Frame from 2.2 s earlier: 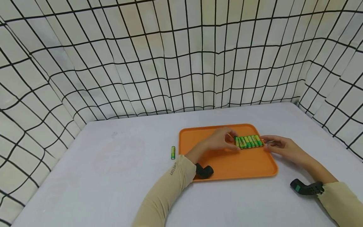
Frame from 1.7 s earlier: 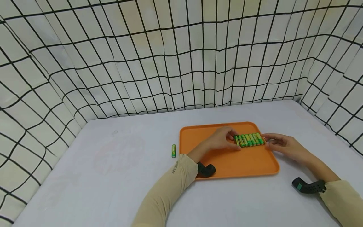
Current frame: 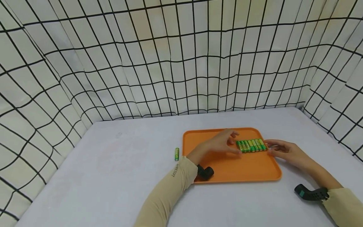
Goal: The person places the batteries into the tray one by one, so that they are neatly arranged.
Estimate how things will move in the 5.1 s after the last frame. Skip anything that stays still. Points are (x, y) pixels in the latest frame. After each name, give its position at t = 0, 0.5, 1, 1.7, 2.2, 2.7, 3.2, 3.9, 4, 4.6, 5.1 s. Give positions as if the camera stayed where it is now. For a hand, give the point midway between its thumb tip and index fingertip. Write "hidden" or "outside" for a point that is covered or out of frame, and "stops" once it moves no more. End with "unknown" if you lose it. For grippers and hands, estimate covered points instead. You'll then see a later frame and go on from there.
left hand: (233, 143) (232, 136) (225, 133) (209, 134) (195, 135) (182, 140) (175, 146) (171, 155) stops

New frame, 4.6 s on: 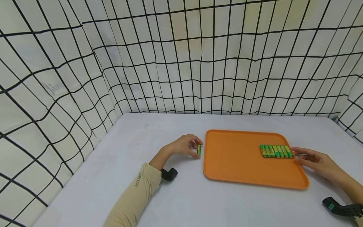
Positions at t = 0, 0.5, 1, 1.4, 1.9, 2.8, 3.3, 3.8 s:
green and yellow battery: (199, 150) (202, 148) (209, 145) (214, 144) (225, 143) (244, 144) (255, 146) (260, 146)
left hand: (194, 151) (196, 149) (203, 145) (209, 144) (219, 142) (238, 144) (249, 147) (254, 147)

